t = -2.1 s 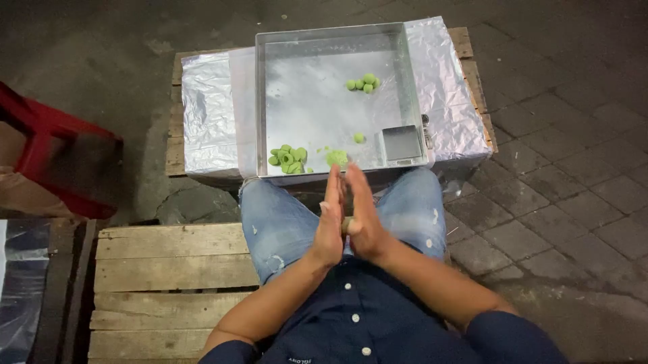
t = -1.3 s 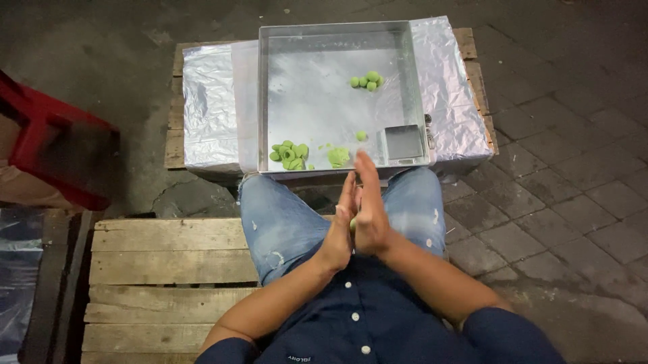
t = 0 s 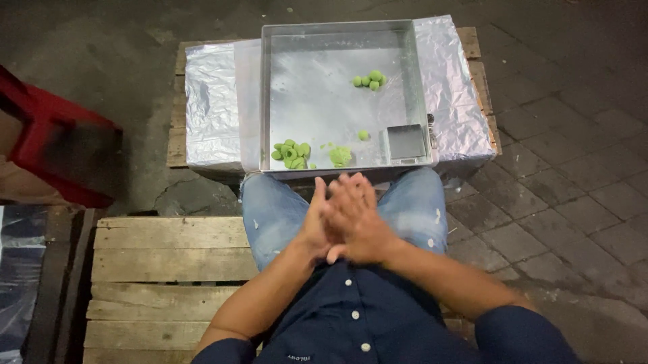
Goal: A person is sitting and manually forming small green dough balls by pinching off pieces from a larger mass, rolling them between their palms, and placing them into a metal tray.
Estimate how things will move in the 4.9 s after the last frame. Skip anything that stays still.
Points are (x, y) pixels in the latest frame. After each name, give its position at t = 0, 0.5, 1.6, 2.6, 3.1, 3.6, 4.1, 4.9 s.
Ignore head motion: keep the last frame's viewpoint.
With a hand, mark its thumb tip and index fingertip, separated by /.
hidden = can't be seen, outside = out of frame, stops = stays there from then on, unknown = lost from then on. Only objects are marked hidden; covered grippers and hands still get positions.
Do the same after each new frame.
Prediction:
left hand: (317, 176)/(358, 175) (313, 180)/(356, 175) (327, 183)/(359, 175) (330, 186)/(360, 176) (321, 181)/(361, 177) (324, 191)/(355, 174) (322, 182)/(357, 172) (314, 184)/(347, 170)
right hand: (327, 263)/(318, 204) (330, 262)/(323, 200) (322, 287)/(313, 214) (321, 276)/(316, 204) (321, 276)/(314, 202) (321, 272)/(315, 200) (318, 275)/(314, 206) (347, 235)/(354, 166)

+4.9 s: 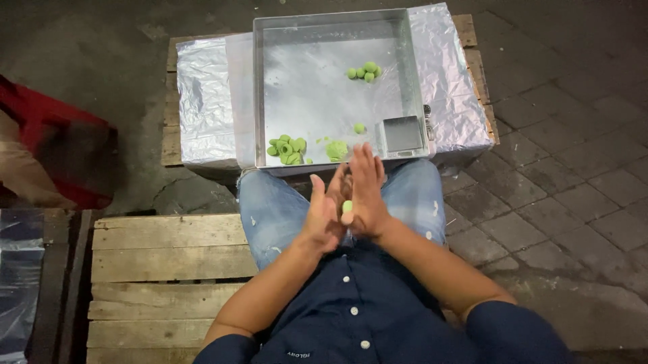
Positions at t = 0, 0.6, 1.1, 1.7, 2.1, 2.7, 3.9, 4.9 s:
green dough ball: (347, 206) (341, 209) hidden hidden hidden (340, 150) (347, 85) (351, 83)
left hand: (311, 178)/(344, 163) (303, 167)/(329, 150) (310, 171)/(341, 154) (313, 167)/(343, 152) (303, 160)/(334, 144) (310, 133)/(348, 133) (364, 161)/(402, 172) (375, 193)/(367, 213)
right hand: (345, 229)/(351, 159) (333, 248)/(339, 181) (330, 255)/(324, 187) (316, 281)/(308, 214) (326, 247)/(321, 178) (338, 160)/(337, 133) (343, 87)/(350, 79) (347, 86)/(361, 78)

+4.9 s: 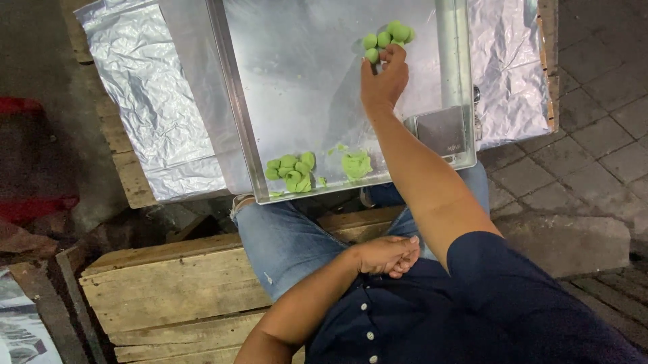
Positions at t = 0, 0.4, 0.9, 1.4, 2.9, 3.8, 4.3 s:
right hand: (365, 60)/(387, 46) (365, 64)/(387, 49) (368, 66)/(378, 58) (376, 79)/(373, 79) (374, 69)/(368, 24) (375, 68)/(370, 32) (392, 61)/(387, 1)

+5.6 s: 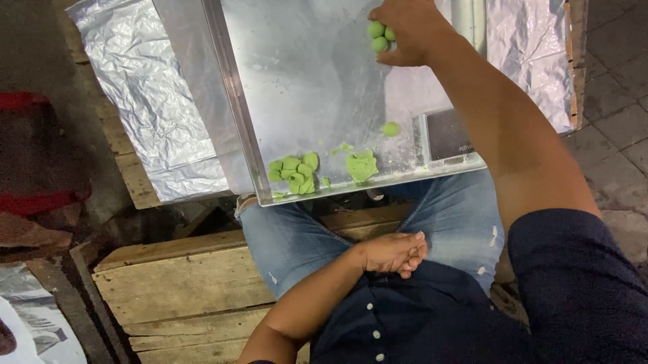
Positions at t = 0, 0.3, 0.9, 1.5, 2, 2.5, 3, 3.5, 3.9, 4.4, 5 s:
left hand: (423, 232)/(421, 258) (422, 232)/(421, 258) (422, 230)/(420, 256) (413, 232)/(411, 241) (378, 188)/(368, 171) (376, 223)/(371, 214) (377, 224)/(372, 214) (378, 221)/(374, 211) (373, 209)/(366, 197) (368, 191)/(360, 158) (360, 175)/(362, 160)
right hand: (381, 58)/(376, 26) (382, 57)/(375, 25) (383, 49)/(396, 18) (406, 127)/(406, 118) (376, 117)/(376, 95) (366, 82)/(370, 56) (379, 58)/(378, 37) (378, 49)/(372, 24) (379, 126)/(379, 95) (374, 179)/(365, 156) (366, 163)/(366, 151)

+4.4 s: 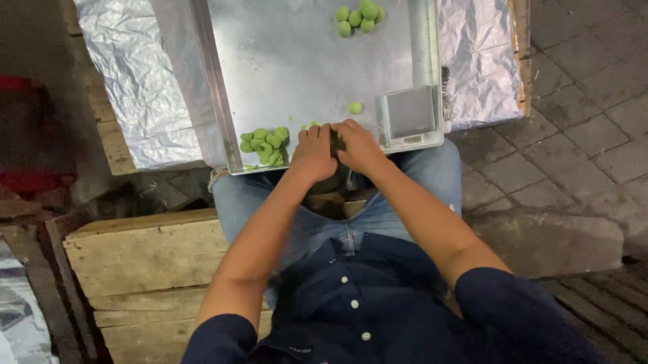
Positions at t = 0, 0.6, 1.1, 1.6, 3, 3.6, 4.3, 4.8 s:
small green dough piece: hidden (336, 131) (386, 112) (406, 109) (344, 179) (345, 177) (345, 177) (341, 170)
left hand: (331, 157)/(326, 127) (324, 141)/(327, 128) (335, 145)/(325, 119) (350, 175)/(347, 156) (343, 175)/(343, 173) (338, 175)/(340, 171) (337, 171)/(337, 171) (339, 171)/(340, 163)
right hand: (338, 148)/(331, 125) (333, 135)/(334, 124) (383, 123)/(384, 107) (407, 116)/(410, 105) (346, 176)/(346, 171) (344, 182)/(348, 170) (341, 184)/(342, 171) (344, 176)/(344, 163)

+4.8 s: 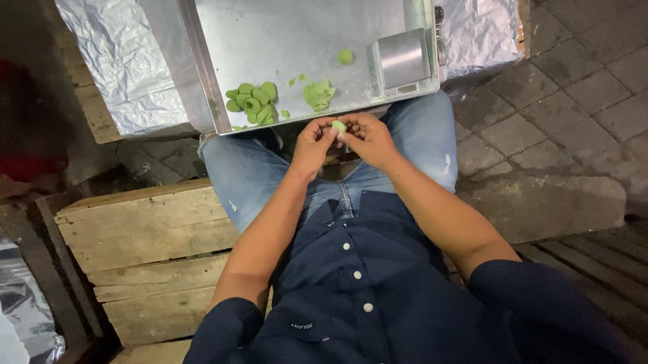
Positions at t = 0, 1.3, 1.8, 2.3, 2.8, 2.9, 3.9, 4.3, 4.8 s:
small green dough piece: (338, 126) (351, 135) (353, 138) (349, 133) (340, 124) (340, 126) (339, 135) stops
left hand: (336, 128)/(336, 120) (349, 136)/(351, 134) (351, 140)/(352, 137) (345, 134)/(347, 127) (336, 132)/(334, 121) (335, 133)/(334, 124) (335, 137)/(338, 132) (331, 136)/(333, 129) (337, 139)/(336, 129)

